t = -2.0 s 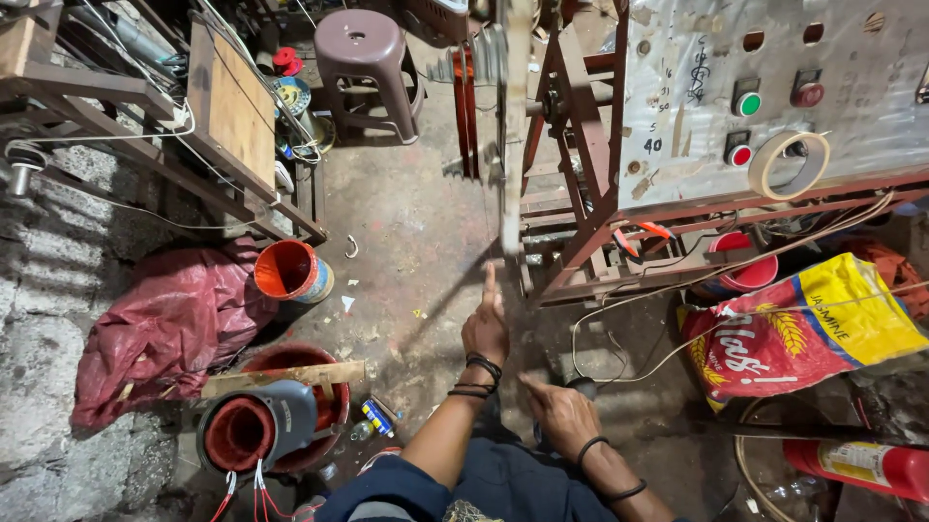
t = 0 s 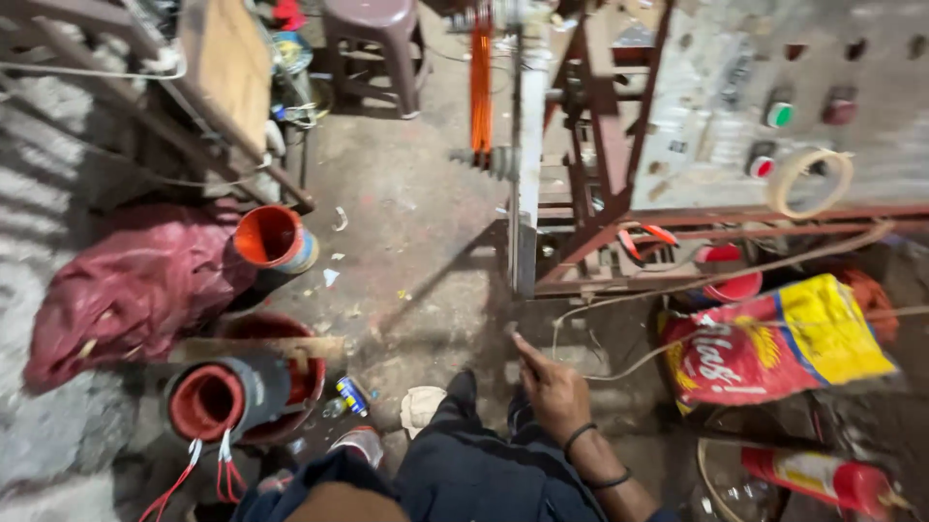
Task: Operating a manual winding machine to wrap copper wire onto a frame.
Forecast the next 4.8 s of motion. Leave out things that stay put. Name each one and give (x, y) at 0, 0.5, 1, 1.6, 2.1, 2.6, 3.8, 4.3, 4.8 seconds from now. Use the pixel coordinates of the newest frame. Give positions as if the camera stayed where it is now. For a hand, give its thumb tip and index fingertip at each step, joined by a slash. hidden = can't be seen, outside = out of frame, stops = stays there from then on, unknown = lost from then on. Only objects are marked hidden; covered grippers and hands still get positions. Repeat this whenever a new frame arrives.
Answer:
thin copper wire strand: (512, 312) (526, 330) (522, 322) (518, 272) (508, 256) (509, 257) (506, 233) stops

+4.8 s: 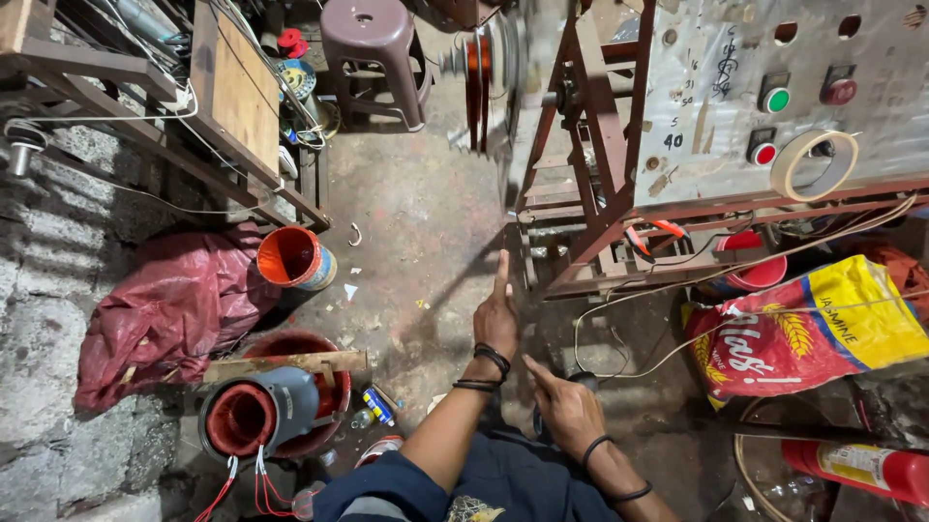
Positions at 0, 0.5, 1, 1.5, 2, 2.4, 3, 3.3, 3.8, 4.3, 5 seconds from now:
left hand: (513, 286)/(500, 255) (505, 291)/(501, 259) (503, 287)/(497, 253) (505, 302)/(501, 264) (511, 292)/(500, 260) (507, 299)/(499, 261) (509, 294)/(496, 260) (509, 289)/(497, 260) (511, 294)/(496, 262) stops

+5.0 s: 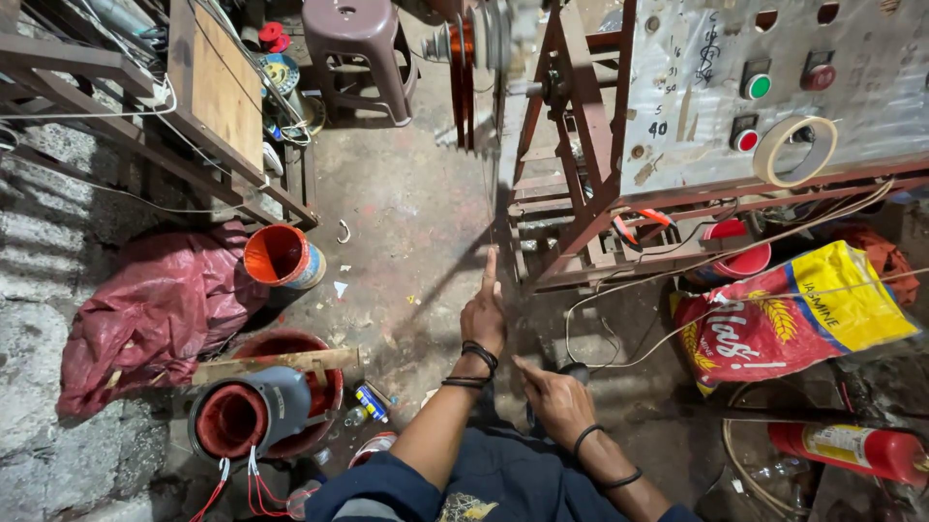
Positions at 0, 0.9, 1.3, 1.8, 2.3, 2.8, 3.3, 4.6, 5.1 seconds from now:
right hand: (526, 382)/(515, 359) (525, 384)/(516, 366) (527, 385)/(515, 357) (524, 376)/(516, 352) (527, 384)/(515, 356) (526, 384)/(533, 386) (528, 385)/(516, 363) stops

